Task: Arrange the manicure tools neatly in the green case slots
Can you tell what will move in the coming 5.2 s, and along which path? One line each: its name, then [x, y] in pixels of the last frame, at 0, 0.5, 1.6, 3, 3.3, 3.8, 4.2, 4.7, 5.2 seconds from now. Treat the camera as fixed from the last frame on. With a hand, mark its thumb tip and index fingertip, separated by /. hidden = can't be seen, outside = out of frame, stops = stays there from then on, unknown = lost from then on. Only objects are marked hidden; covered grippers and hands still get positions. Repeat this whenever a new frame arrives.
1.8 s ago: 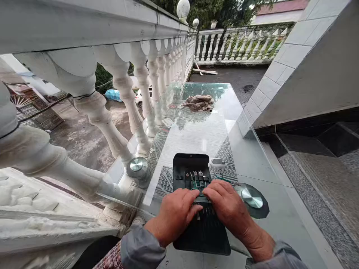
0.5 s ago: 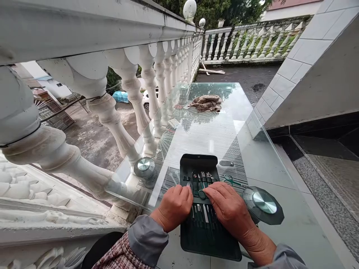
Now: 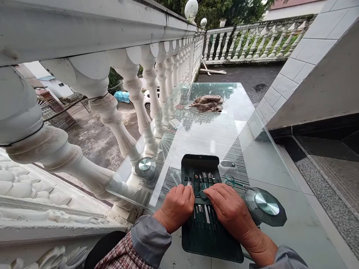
small green-handled scissors: [234, 182] [234, 182] [234, 182] [230, 180] [206, 197] [198, 202] [193, 201] [189, 199] [188, 200]
left hand: [190, 193]/[191, 191] [190, 195]/[190, 194] [187, 191]/[191, 181] [197, 194]/[196, 182] [202, 198]/[207, 198] [196, 196]/[196, 196] [190, 198]/[188, 200] [186, 197]/[185, 199] [185, 198]/[184, 201]
right hand: [212, 195]/[204, 194] [212, 195]/[204, 193] [212, 196]/[203, 195] [232, 184]/[232, 187] [212, 202]/[208, 202] [198, 211]/[199, 207] [202, 205]/[194, 202] [198, 204]/[191, 203] [197, 204]/[190, 205]

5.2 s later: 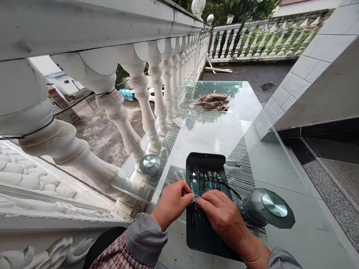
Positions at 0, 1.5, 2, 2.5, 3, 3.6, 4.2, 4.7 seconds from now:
small green-handled scissors: [195, 197] [192, 196] hidden hidden hidden hidden [192, 183] [192, 181]
left hand: [191, 196]/[190, 198] [191, 201]/[189, 195] [189, 193]/[188, 189] [188, 190]/[188, 186] [188, 190]/[189, 184] [188, 188]/[188, 184] [190, 187]/[192, 186] [192, 184]/[190, 186]
right hand: [203, 202]/[196, 202] [200, 201]/[195, 200] [201, 202]/[195, 203] [217, 195]/[218, 193] [211, 192]/[215, 195] [211, 193]/[213, 193] [211, 192]/[211, 195] [211, 192]/[211, 195]

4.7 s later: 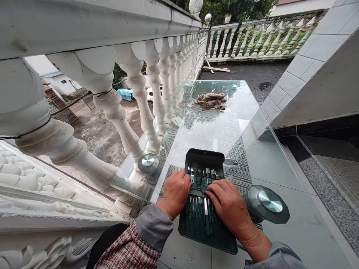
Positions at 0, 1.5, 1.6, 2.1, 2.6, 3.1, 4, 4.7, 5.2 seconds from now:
left hand: [190, 182]/[188, 184] [188, 181]/[189, 182] [190, 183]/[188, 183] [189, 182]/[191, 181] [189, 182]/[192, 179] [186, 183]/[188, 176] [187, 184]/[187, 179] [188, 182]/[189, 175] [189, 186]/[189, 181]
right hand: [208, 190]/[208, 193] [209, 190]/[208, 193] [209, 190]/[208, 193] [209, 190]/[208, 193] [209, 190]/[208, 193] [209, 190]/[208, 193] [210, 190]/[208, 194] [244, 178]/[242, 173] [230, 192]/[229, 190]

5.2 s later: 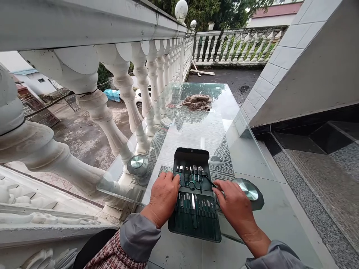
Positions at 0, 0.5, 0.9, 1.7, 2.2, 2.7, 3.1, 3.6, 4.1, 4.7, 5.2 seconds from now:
dark green manicure case: [193, 192] [192, 192] [192, 192] [193, 192] [193, 192] [191, 194] [189, 193] [188, 198] [192, 194] [194, 191] [193, 191]
left hand: [177, 185]/[178, 180] [180, 189]/[180, 185] [180, 189]/[180, 187] [168, 191]/[172, 191] [169, 192]/[174, 192] [171, 196]/[173, 198] [165, 203]/[168, 204] [163, 212]/[167, 213] [190, 262]/[196, 259] [204, 234]/[197, 216] [201, 231]/[197, 218]
right hand: [214, 187]/[213, 185] [212, 185]/[211, 182] [191, 194]/[189, 187] [234, 197]/[230, 191] [219, 207]/[212, 200] [196, 245]/[189, 223] [193, 244]/[186, 222] [227, 238]/[227, 211] [217, 207]/[211, 198] [214, 219]/[208, 212] [208, 231]/[205, 216]

